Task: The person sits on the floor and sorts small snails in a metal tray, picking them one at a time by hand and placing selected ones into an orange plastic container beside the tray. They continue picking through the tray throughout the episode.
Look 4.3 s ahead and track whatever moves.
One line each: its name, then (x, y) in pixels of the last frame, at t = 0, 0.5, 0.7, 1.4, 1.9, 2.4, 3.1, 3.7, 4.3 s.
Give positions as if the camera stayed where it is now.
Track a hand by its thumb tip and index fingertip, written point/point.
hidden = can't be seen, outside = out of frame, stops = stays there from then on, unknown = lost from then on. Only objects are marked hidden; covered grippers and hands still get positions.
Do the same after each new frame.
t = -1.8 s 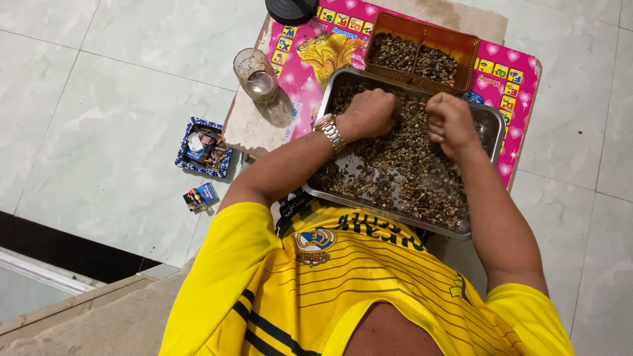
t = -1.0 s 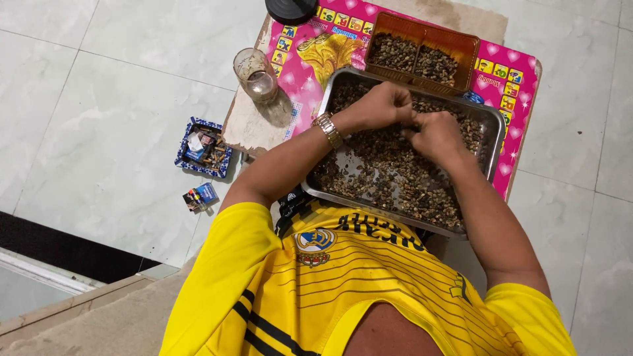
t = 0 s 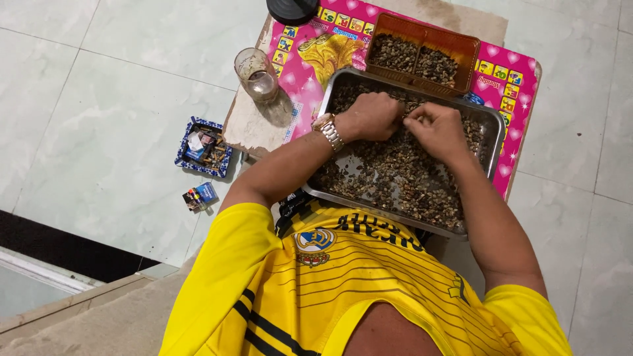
small dark snails: hidden (417, 113) (415, 114) (407, 117) (406, 120) hidden hidden (401, 123) hidden
left hand: (392, 123)/(387, 123) (383, 113)/(379, 116) (387, 120)/(381, 124) (392, 117)/(387, 118) (407, 97)/(400, 109) (388, 118)/(385, 120) (402, 111)/(399, 116) (388, 124)/(389, 122) (396, 117)/(389, 122)
right hand: (413, 123)/(411, 121) (424, 115)/(419, 111) (408, 135)/(407, 126) (414, 116)/(416, 120) (412, 125)/(413, 121) (406, 132)/(405, 130) (413, 117)/(413, 120) (408, 127)/(410, 126) (408, 127)/(407, 130)

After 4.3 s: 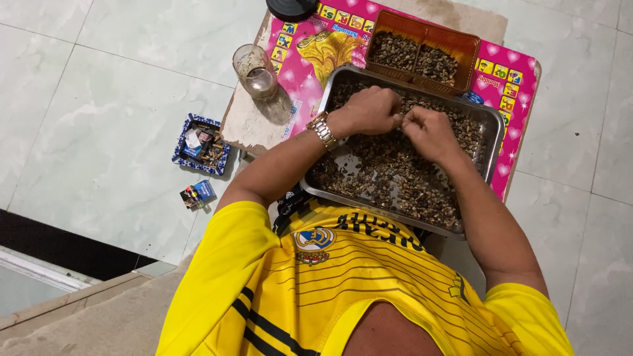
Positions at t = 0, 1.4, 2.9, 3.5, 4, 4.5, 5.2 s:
left hand: (396, 116)/(389, 120) (369, 179)/(374, 174) (396, 110)/(401, 114) (396, 134)/(396, 131) (401, 122)/(401, 123) (401, 111)/(404, 115) (394, 132)/(394, 131)
right hand: (408, 126)/(407, 129) (404, 179)/(402, 166) (421, 125)/(416, 121) (431, 114)/(422, 121) (435, 113)/(425, 114) (434, 113)/(424, 120) (415, 140)/(415, 138)

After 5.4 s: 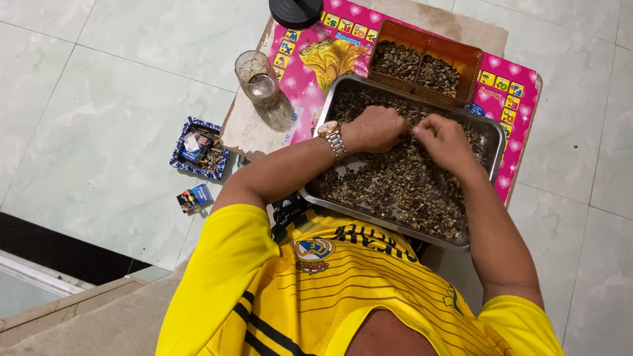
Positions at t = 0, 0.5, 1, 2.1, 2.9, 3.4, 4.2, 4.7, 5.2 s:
left hand: (396, 136)/(395, 134) (407, 113)/(404, 121) (394, 137)/(393, 135) (393, 137)/(389, 137) (409, 108)/(406, 119) (394, 141)/(394, 137) (403, 122)/(397, 126) (409, 123)/(404, 130) (395, 138)/(393, 137)
right hand: (420, 133)/(419, 135) (415, 143)/(415, 133) (410, 137)/(409, 135) (410, 146)/(409, 140) (429, 121)/(430, 125) (407, 148)/(406, 143) (417, 138)/(416, 136) (432, 122)/(427, 124) (444, 119)/(444, 127)

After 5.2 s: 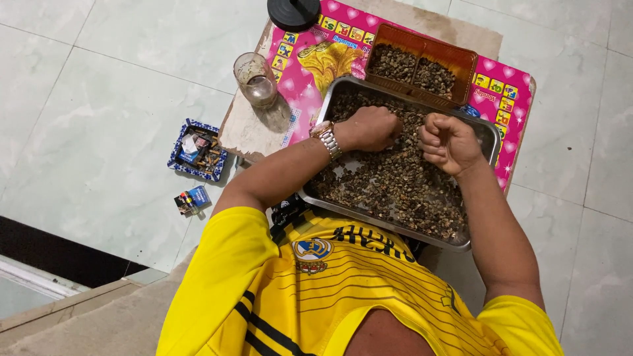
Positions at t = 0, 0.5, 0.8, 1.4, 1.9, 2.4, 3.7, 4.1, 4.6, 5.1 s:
small dark snails: hidden (415, 124) hidden hidden hidden (404, 139) hidden hidden hidden hidden
left hand: (391, 140)/(389, 139) (411, 120)/(403, 127) (406, 121)/(396, 128) (391, 143)/(387, 143) (400, 117)/(399, 124) (392, 144)/(390, 142) (392, 144)/(386, 142) (392, 144)/(388, 146) (395, 129)/(391, 132) (392, 145)/(391, 140)
right hand: (439, 121)/(438, 129) (426, 123)/(421, 121) (424, 128)/(420, 134) (407, 147)/(407, 144) (434, 124)/(427, 126) (411, 136)/(411, 135) (403, 150)/(406, 139) (404, 149)/(404, 146) (426, 128)/(424, 129) (407, 145)/(408, 138)

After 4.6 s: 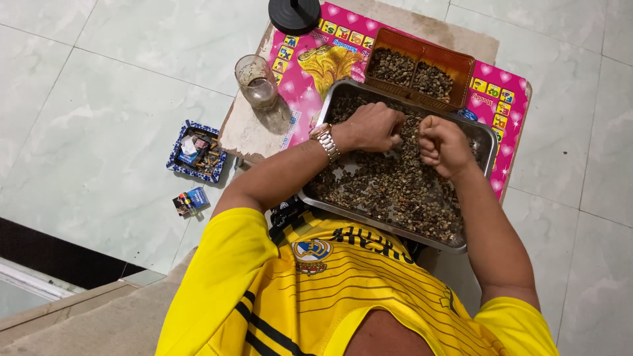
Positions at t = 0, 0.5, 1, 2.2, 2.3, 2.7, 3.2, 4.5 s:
left hand: (395, 133)/(391, 135) (392, 148)/(391, 143) (400, 142)/(394, 138) (431, 92)/(422, 96) (428, 112)/(425, 108) (402, 137)/(401, 132) (384, 141)/(386, 130) (393, 133)/(388, 134)
right hand: (426, 131)/(423, 132) (407, 148)/(407, 141) (410, 148)/(408, 144) (513, 125)/(530, 104) (513, 137)/(532, 118) (504, 197)/(528, 196) (493, 236)/(527, 258) (407, 151)/(410, 149)

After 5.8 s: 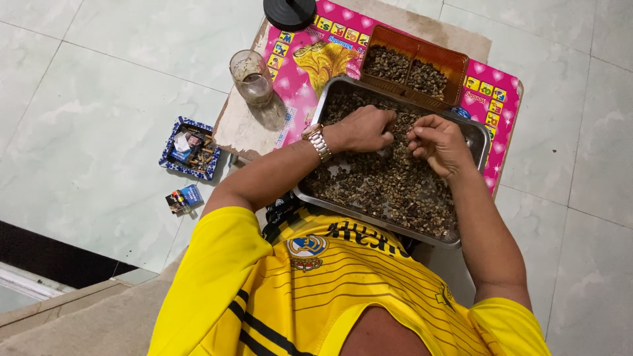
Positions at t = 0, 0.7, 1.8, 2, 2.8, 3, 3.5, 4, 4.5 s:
left hand: (387, 131)/(386, 134) (382, 150)/(378, 149) (384, 140)/(381, 139) (388, 129)/(384, 128) (385, 144)/(375, 145) (382, 154)/(382, 150) (391, 132)/(387, 136) (386, 154)/(386, 148) (386, 155)/(384, 151)
right hand: (419, 128)/(419, 125) (396, 159)/(400, 145) (400, 156)/(400, 145) (400, 151)/(398, 146) (397, 157)/(399, 145) (395, 159)/(395, 153) (413, 135)/(411, 139) (410, 142)/(404, 139) (399, 156)/(399, 154)

